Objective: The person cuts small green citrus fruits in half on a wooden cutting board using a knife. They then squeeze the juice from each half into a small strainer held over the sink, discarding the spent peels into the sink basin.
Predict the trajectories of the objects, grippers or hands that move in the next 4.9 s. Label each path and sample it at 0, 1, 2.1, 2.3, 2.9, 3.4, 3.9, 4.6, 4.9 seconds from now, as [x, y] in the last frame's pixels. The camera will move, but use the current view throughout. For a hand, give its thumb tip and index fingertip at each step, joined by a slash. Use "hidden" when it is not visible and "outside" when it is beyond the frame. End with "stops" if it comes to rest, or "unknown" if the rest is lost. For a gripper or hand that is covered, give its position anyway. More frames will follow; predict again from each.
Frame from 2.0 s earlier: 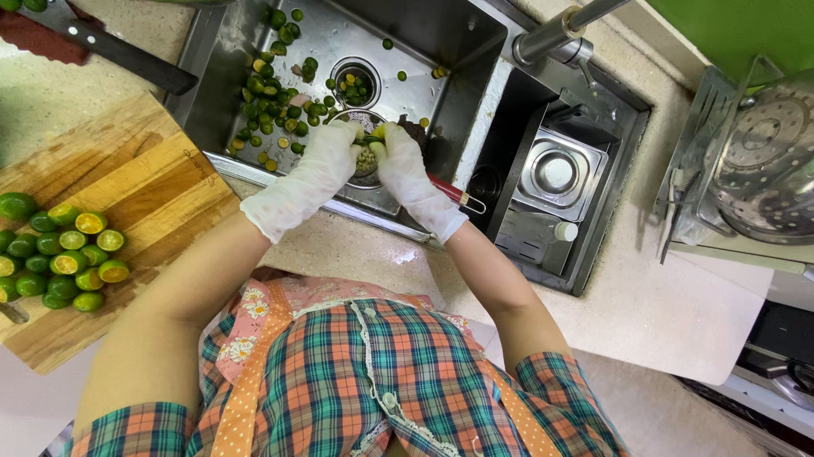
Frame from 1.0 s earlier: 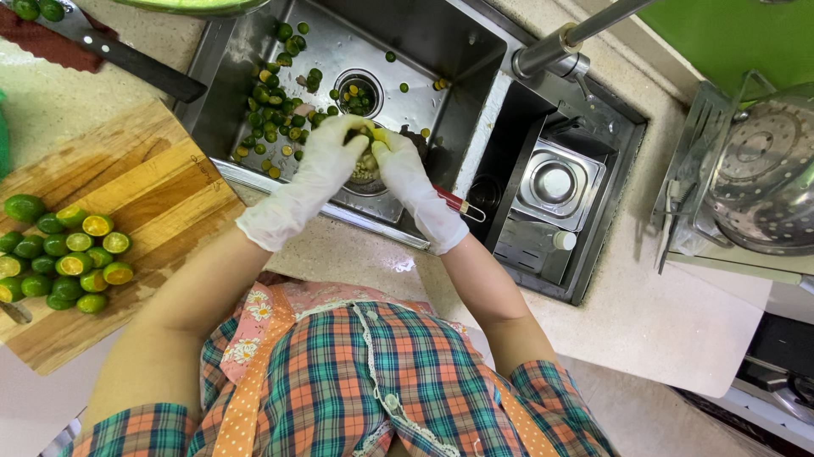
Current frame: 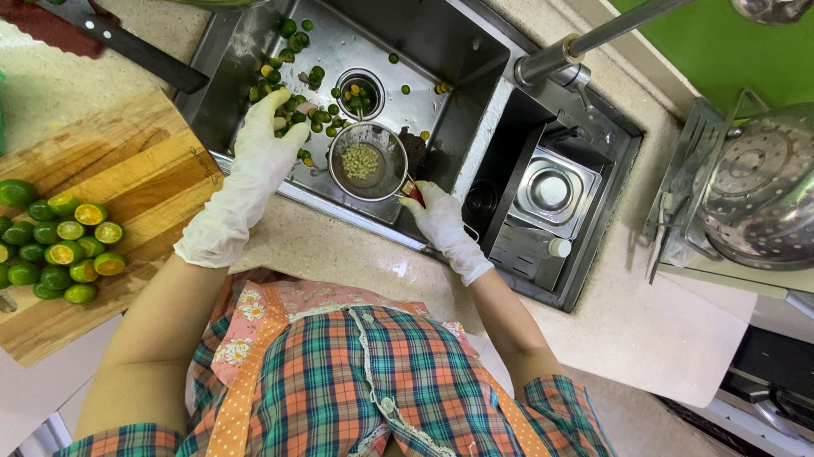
small metal strainer with red handle: [368, 161] outside [365, 169] stops
green citrus halves: hidden hidden hidden hidden [35, 232] [337, 176] [360, 169] [360, 162] [369, 159]
green citrus halves: hidden hidden [98, 230] [89, 230] [181, 205] [374, 177] [376, 166] [377, 164] [379, 159]
left hand: [304, 128]/[283, 91] [308, 143]/[301, 109] [0, 242]/outside [77, 236]/outside [102, 225]/[62, 209] [345, 183]/[348, 163] [360, 174]/[357, 167] [353, 169]/[364, 157] [366, 168]/[358, 162]
right hand: [401, 200]/[414, 188] outside [298, 206]/[288, 175] [128, 255]/[81, 237] [177, 222]/[161, 204] [372, 188]/[373, 170] [367, 170]/[383, 165] [379, 171]/[378, 164] [376, 167]/[385, 162]

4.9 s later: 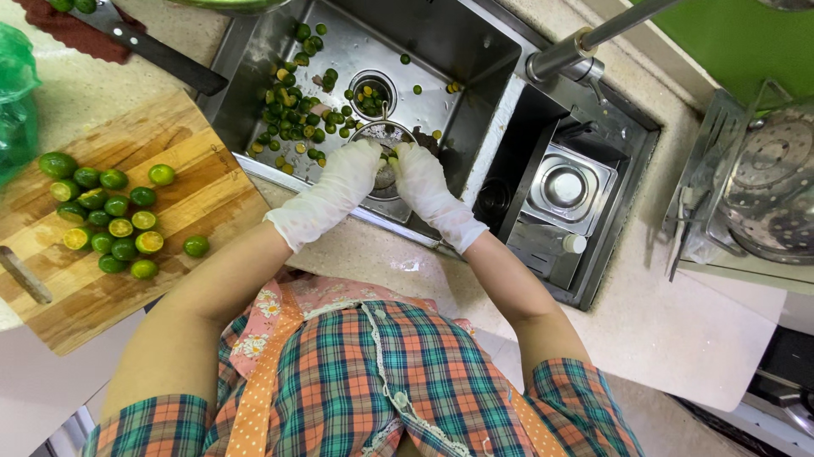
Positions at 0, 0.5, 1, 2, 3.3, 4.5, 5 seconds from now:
green citrus halves: [161, 175] [161, 175] [210, 151] [389, 154] [397, 151] [335, 125] hidden
left hand: [381, 163]/[372, 158] [379, 165]/[373, 165] [172, 140]/[173, 133] [369, 170]/[369, 161] [381, 152]/[381, 138] [302, 135]/[284, 105] [87, 181]/[70, 167]
right hand: [390, 162]/[399, 157] [387, 163]/[395, 163] [214, 161]/[196, 142] [383, 160]/[394, 154] [392, 157]/[398, 151] [328, 143]/[332, 123] [148, 196]/[114, 185]

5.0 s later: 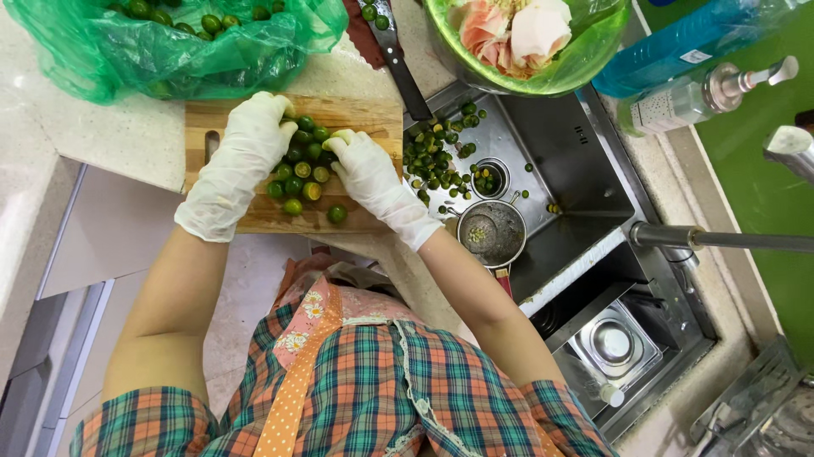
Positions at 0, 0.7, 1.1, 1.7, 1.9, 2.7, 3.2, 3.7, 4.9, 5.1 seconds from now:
green citrus halves: [287, 124] [436, 188] [499, 222] hidden hidden hidden hidden hidden hidden hidden
green citrus halves: [328, 156] [466, 206] [512, 225] [517, 223] [518, 224] [515, 224] [487, 166] hidden hidden hidden
green citrus halves: hidden hidden hidden hidden hidden hidden hidden [323, 129] [509, 225] [511, 224]
left hand: [292, 127]/[288, 112] [430, 195]/[448, 180] [488, 227]/[494, 222] [498, 229]/[486, 223] [497, 224]/[490, 221] [491, 223]/[491, 219] [437, 163]/[441, 151] [306, 112]/[309, 106] [490, 227]/[483, 225] [493, 226]/[488, 221]
right hand: [336, 163]/[325, 143] [461, 216]/[466, 202] [504, 232]/[517, 226] [512, 222]/[518, 224] [512, 226]/[521, 222] [511, 224]/[518, 226] [471, 175]/[482, 164] [323, 136]/[325, 115] [504, 226]/[511, 224] [501, 224]/[511, 226]

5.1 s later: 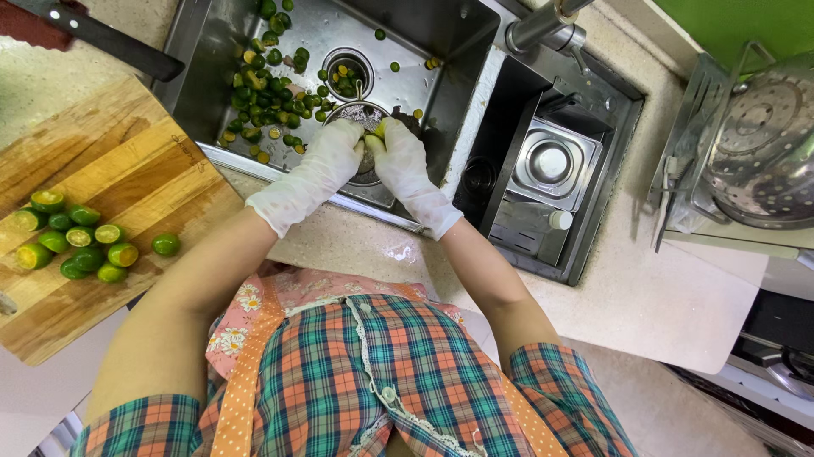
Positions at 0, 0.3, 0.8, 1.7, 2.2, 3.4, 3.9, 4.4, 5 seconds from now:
green citrus halves: [379, 131] [385, 132] [365, 118] hidden hidden hidden hidden hidden hidden
green citrus halves: hidden hidden hidden [140, 239] [349, 152] [372, 140] hidden hidden hidden
green citrus halves: hidden hidden hidden [180, 223] [382, 145] [387, 136] [384, 135] hidden hidden
green citrus halves: hidden hidden hidden hidden hidden hidden hidden [211, 177] [224, 189]
left hand: [364, 142]/[358, 139] [369, 142]/[358, 143] [349, 125]/[344, 111] [156, 251]/[145, 239] [350, 158]/[356, 141] [376, 144]/[363, 141] [377, 140]/[360, 140] [150, 176]/[135, 172] [155, 267]/[126, 248]
right hand: [369, 137]/[380, 133] [374, 134]/[385, 134] [364, 118]/[365, 108] [182, 239]/[168, 218] [379, 154]/[383, 138] [378, 134]/[392, 137] [379, 131]/[389, 136] [201, 189]/[189, 170] [228, 202]/[216, 183]

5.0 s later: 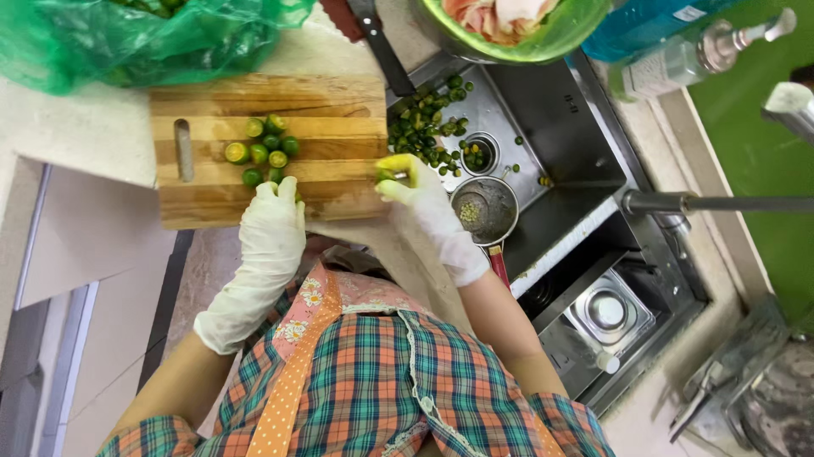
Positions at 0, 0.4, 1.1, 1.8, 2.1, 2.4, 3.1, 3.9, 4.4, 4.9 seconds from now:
green citrus halves: [293, 194] [482, 206] [492, 203] [488, 206] [487, 200] [487, 194] hidden hidden hidden hidden
green citrus halves: [387, 175] [506, 207] [500, 204] [501, 206] [503, 203] [503, 198] hidden hidden hidden hidden
green citrus halves: [253, 178] [253, 178] [253, 178] [253, 178] [253, 178] [253, 178] [258, 167] [486, 197] stops
green citrus halves: hidden [288, 184] [288, 184] [288, 184] [288, 184] [288, 184] [281, 159] [500, 208] [499, 208] [510, 203]
left hand: [302, 205]/[296, 181] [476, 213]/[487, 198] [486, 209]/[477, 203] [493, 207]/[482, 199] [484, 206]/[480, 201] [490, 196]/[477, 193] [267, 180]/[252, 165] [486, 204]/[495, 193] [492, 206]/[484, 199] [488, 197]/[493, 189]
right hand: [384, 186]/[382, 168] [496, 213]/[506, 201] [494, 204]/[505, 211] [500, 205]/[507, 211] [502, 206]/[506, 205] [503, 193]/[503, 196] [273, 181]/[277, 154] [496, 213]/[502, 203] [497, 216]/[507, 205] [504, 198]/[516, 206]

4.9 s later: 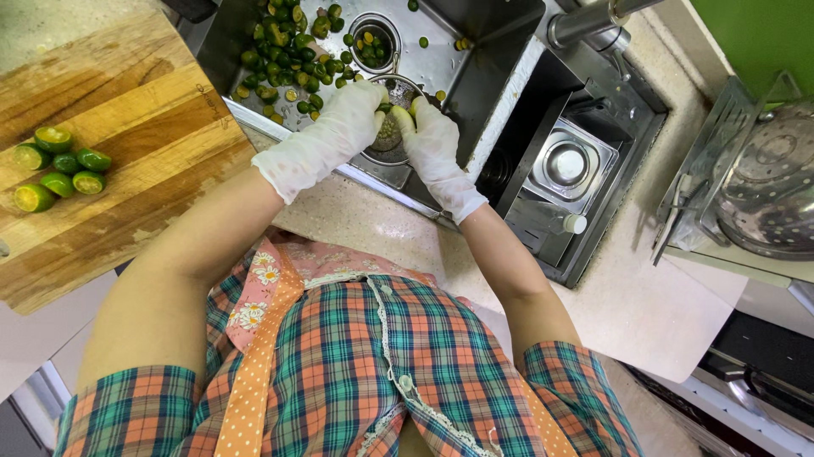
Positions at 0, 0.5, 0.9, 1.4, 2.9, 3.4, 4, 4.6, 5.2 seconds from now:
green citrus halves: hidden hidden hidden hidden [384, 134] [402, 132] [410, 129] stops
left hand: [380, 114]/[382, 102] [390, 118]/[379, 111] [387, 118]/[383, 110] [389, 124]/[372, 126] [371, 144]/[375, 119] [373, 135]/[378, 125] [386, 131]/[389, 126] [403, 132]/[396, 127] [390, 129]/[398, 119]
right hand: [394, 111]/[412, 115] [404, 122]/[414, 118] [406, 119]/[414, 120] [401, 114]/[408, 124] [385, 148]/[390, 132] [398, 132]/[413, 131] [414, 141]/[408, 130] [409, 126]/[421, 135] [412, 130]/[422, 131]

